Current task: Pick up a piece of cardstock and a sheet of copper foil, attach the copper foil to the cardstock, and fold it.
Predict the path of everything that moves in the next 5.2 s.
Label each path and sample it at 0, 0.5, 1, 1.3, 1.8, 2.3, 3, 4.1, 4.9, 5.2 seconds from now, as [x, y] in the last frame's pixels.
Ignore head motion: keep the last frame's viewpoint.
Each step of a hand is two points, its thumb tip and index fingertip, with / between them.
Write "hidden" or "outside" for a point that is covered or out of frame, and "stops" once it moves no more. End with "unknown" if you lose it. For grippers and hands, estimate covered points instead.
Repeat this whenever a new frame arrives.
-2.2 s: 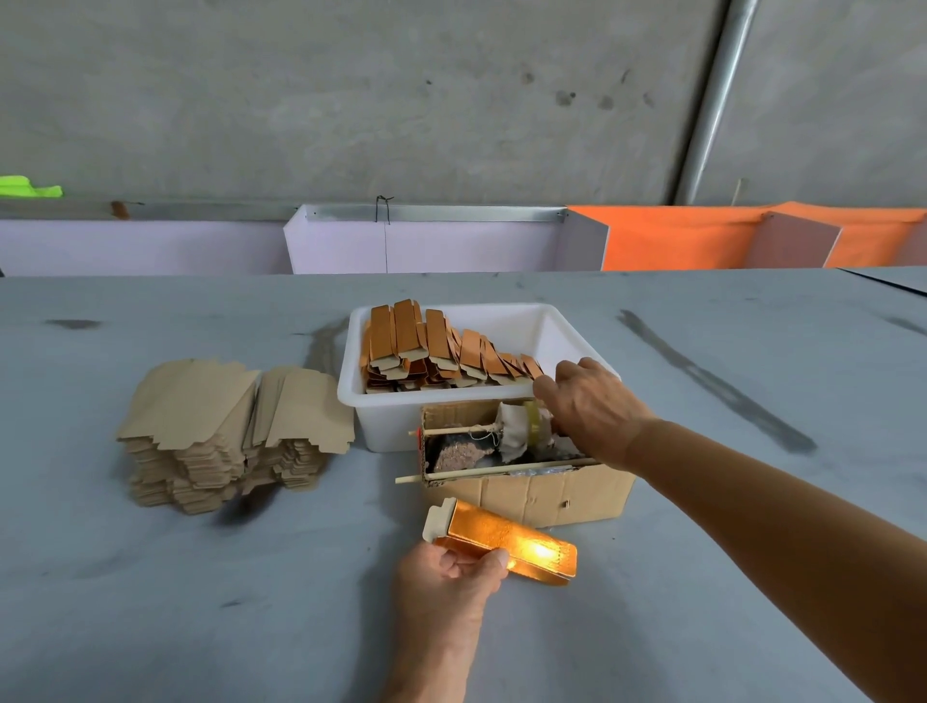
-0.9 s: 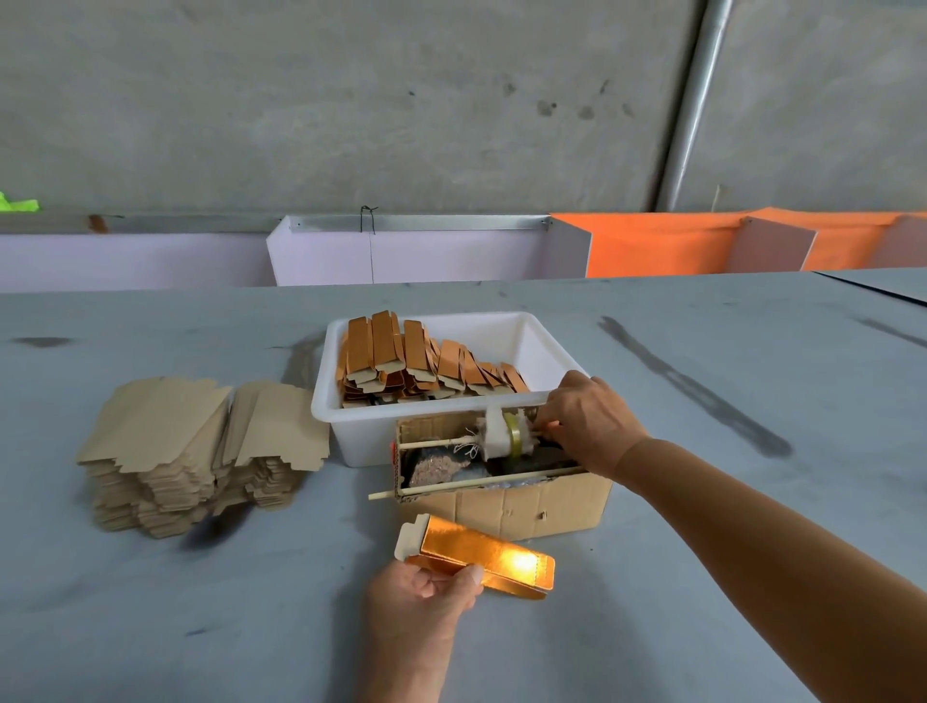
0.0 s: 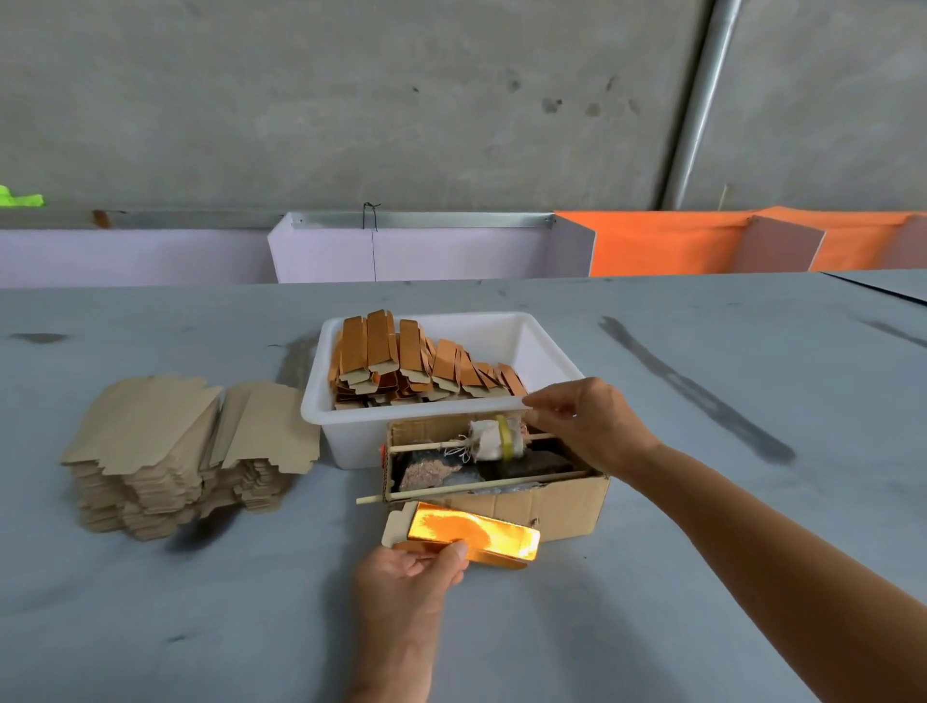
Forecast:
left hand: [463, 543]/[462, 542] [466, 544]/[460, 546] [465, 542]/[459, 543] [466, 543]/[458, 543] [466, 544]/[459, 547] [466, 541]/[459, 547] [467, 543]/[459, 543] [468, 544]/[460, 542] [467, 542]/[460, 547] [464, 546]/[464, 562]
right hand: [527, 409]/[519, 397] [520, 423]/[514, 409] [514, 457]/[520, 445] [533, 422]/[527, 420] [568, 413]/[553, 410] [519, 425]/[514, 418] [525, 415]/[514, 408] [519, 421]/[508, 409] [512, 439]/[513, 433] [514, 430]/[513, 427]

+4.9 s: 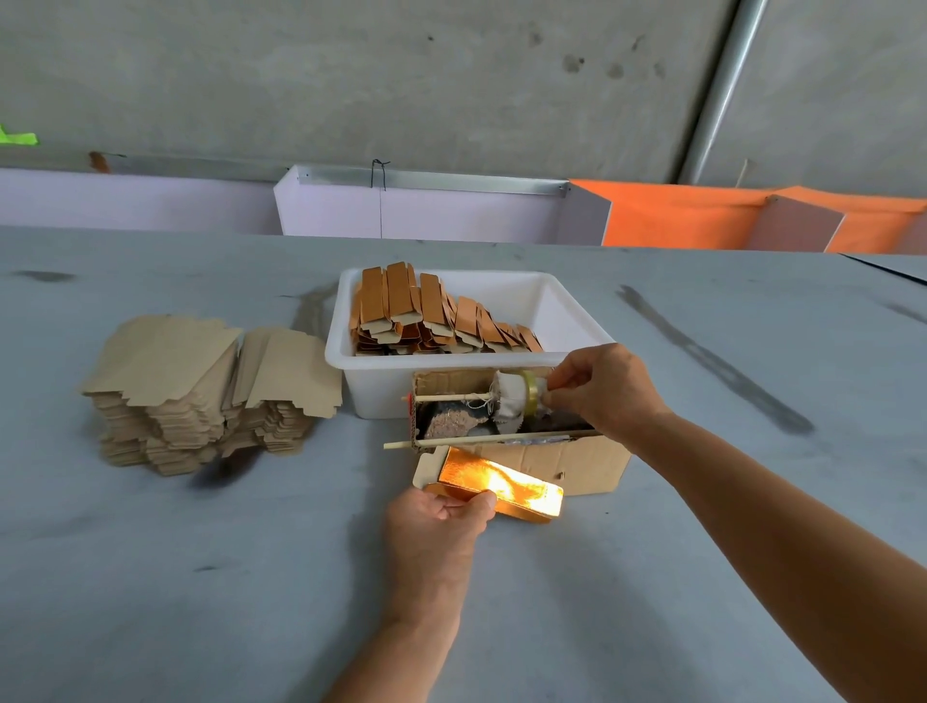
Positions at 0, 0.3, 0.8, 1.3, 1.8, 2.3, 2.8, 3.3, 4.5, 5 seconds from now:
copper foil cardstock box blank: [490, 483] [490, 484] [488, 484] [487, 486] [486, 485] [486, 485] [485, 484] [457, 525] [476, 547] [476, 547]
left hand: [494, 491]/[489, 494] [491, 495]/[494, 509] [491, 494]/[486, 504] [490, 496]/[490, 504] [492, 496]/[488, 508] [492, 495]/[483, 502] [491, 495]/[486, 501] [437, 529]/[426, 518] [521, 403]/[511, 368] [517, 399]/[510, 365]
right hand: [540, 394]/[541, 388] [543, 384]/[543, 381] [549, 390]/[557, 396] [535, 386]/[547, 403] [530, 391]/[546, 398] [534, 396]/[551, 393] [543, 375]/[549, 372] [566, 370]/[575, 370] [537, 398]/[534, 371] [542, 378]/[534, 375]

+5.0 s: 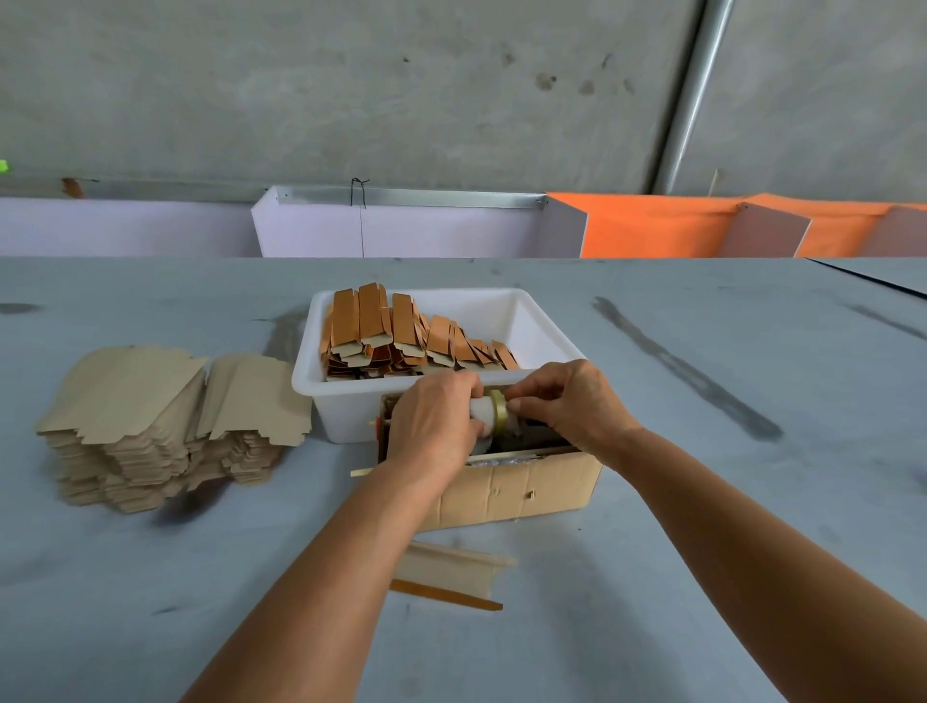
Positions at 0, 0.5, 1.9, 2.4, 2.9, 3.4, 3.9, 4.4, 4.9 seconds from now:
left hand: [487, 418]/[479, 384] [490, 415]/[484, 388] [488, 422]/[482, 386] [475, 422]/[480, 390] [471, 419]/[482, 389] [476, 421]/[482, 387] [479, 420]/[483, 392] [488, 416]/[484, 410] [483, 423]/[485, 395]
right hand: [511, 397]/[503, 393] [505, 411]/[507, 398] [509, 394]/[507, 401] [506, 409]/[513, 411] [499, 435]/[521, 427] [505, 432]/[517, 429] [506, 421]/[508, 420] [510, 411]/[514, 411] [519, 437]/[523, 441]

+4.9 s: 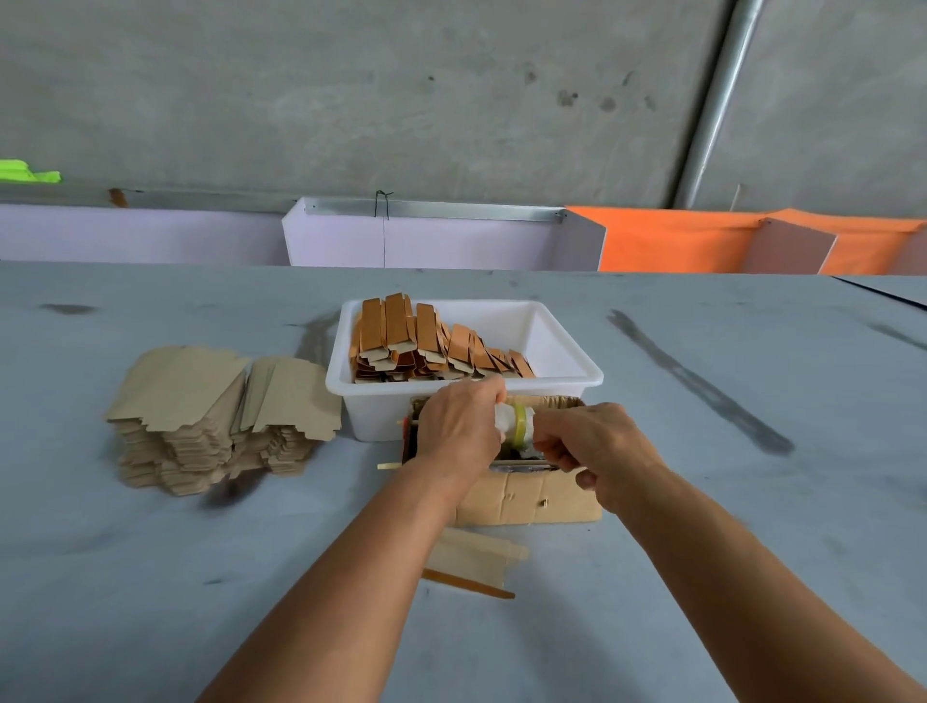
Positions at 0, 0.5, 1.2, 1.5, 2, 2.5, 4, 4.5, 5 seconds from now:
copper foil cardstock box blank: [462, 560] [462, 560] [462, 560] [462, 560] [462, 560] [462, 560] [454, 538] [456, 540] [466, 550]
left hand: [500, 426]/[502, 400] [489, 423]/[497, 402] [490, 417]/[496, 386] [491, 415]/[498, 391] [489, 411]/[499, 392] [353, 531]/[338, 514] [417, 549]/[412, 548] [421, 552]/[416, 551] [420, 570]/[417, 569]
right hand: [534, 439]/[537, 442] [533, 455]/[534, 470] [533, 468]/[535, 490] [533, 477]/[537, 499] [531, 486]/[534, 508] [530, 485]/[532, 507] [531, 490]/[530, 513] [529, 495]/[525, 510] [537, 510]/[535, 510]

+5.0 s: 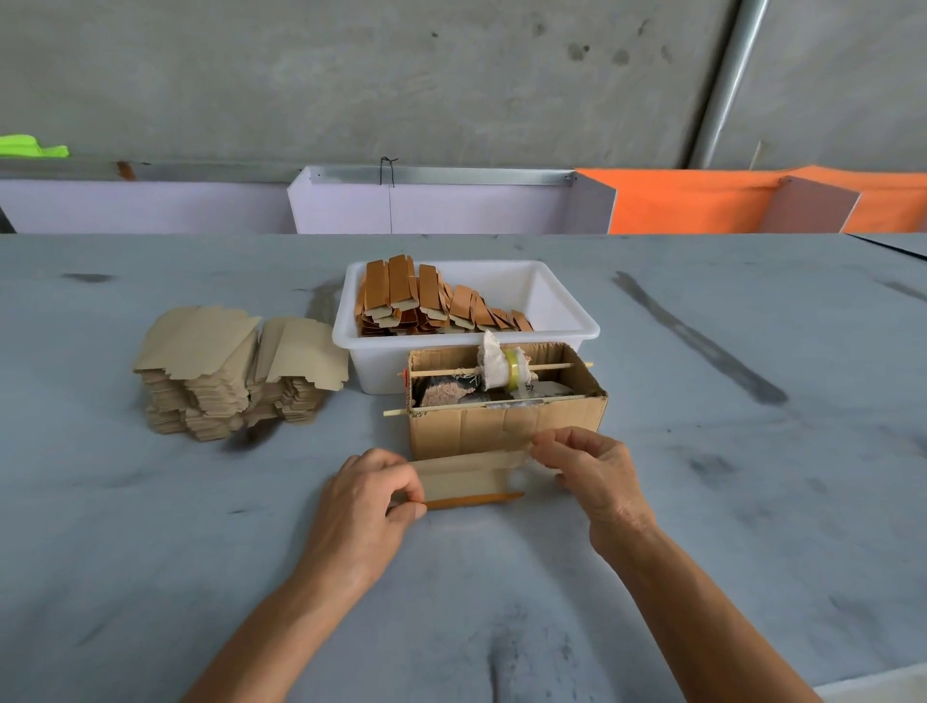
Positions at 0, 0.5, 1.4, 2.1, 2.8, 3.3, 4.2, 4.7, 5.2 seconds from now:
copper foil cardstock box blank: [461, 480] [492, 485] [499, 526] [522, 513] [494, 479] [449, 467] stops
left hand: [422, 502]/[418, 501] [450, 510]/[452, 508] [478, 523]/[478, 510] [472, 535]/[474, 503] [493, 488]/[498, 488] [444, 475]/[451, 479] stops
right hand: [529, 450]/[527, 449] [516, 508]/[532, 455] [540, 550]/[525, 503] [542, 543]/[530, 526] [516, 503]/[515, 498] [534, 429]/[529, 431] [525, 414]/[522, 426] [534, 436]/[525, 440] [522, 413]/[516, 424]

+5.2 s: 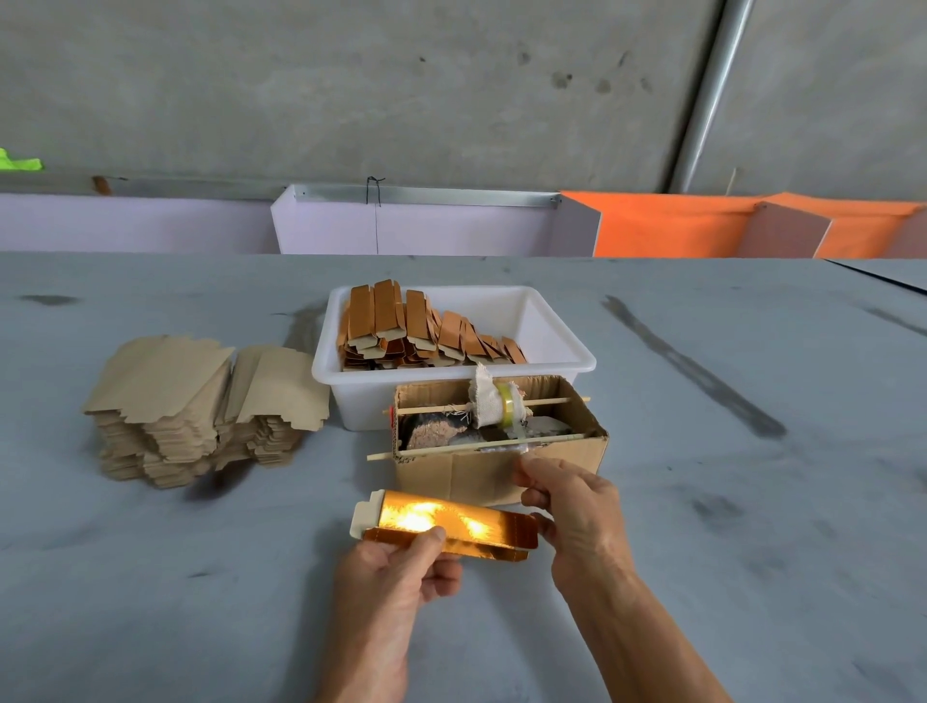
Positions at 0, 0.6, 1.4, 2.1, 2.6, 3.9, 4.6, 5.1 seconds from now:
copper foil cardstock box blank: [445, 525] [478, 509] [475, 511] [466, 509] stops
left hand: [437, 530]/[446, 535] [477, 509]/[484, 527] [474, 515]/[489, 522] [467, 517]/[471, 523] [468, 516]/[474, 522] [460, 518]/[457, 510] [460, 517]/[465, 518] [459, 510]/[468, 511]
right hand: [519, 456]/[513, 469] [523, 465]/[524, 485] [521, 482]/[524, 510] [524, 491]/[518, 515] [526, 491]/[516, 508] [529, 469]/[519, 496] [535, 482]/[523, 510] [522, 518]/[524, 550]

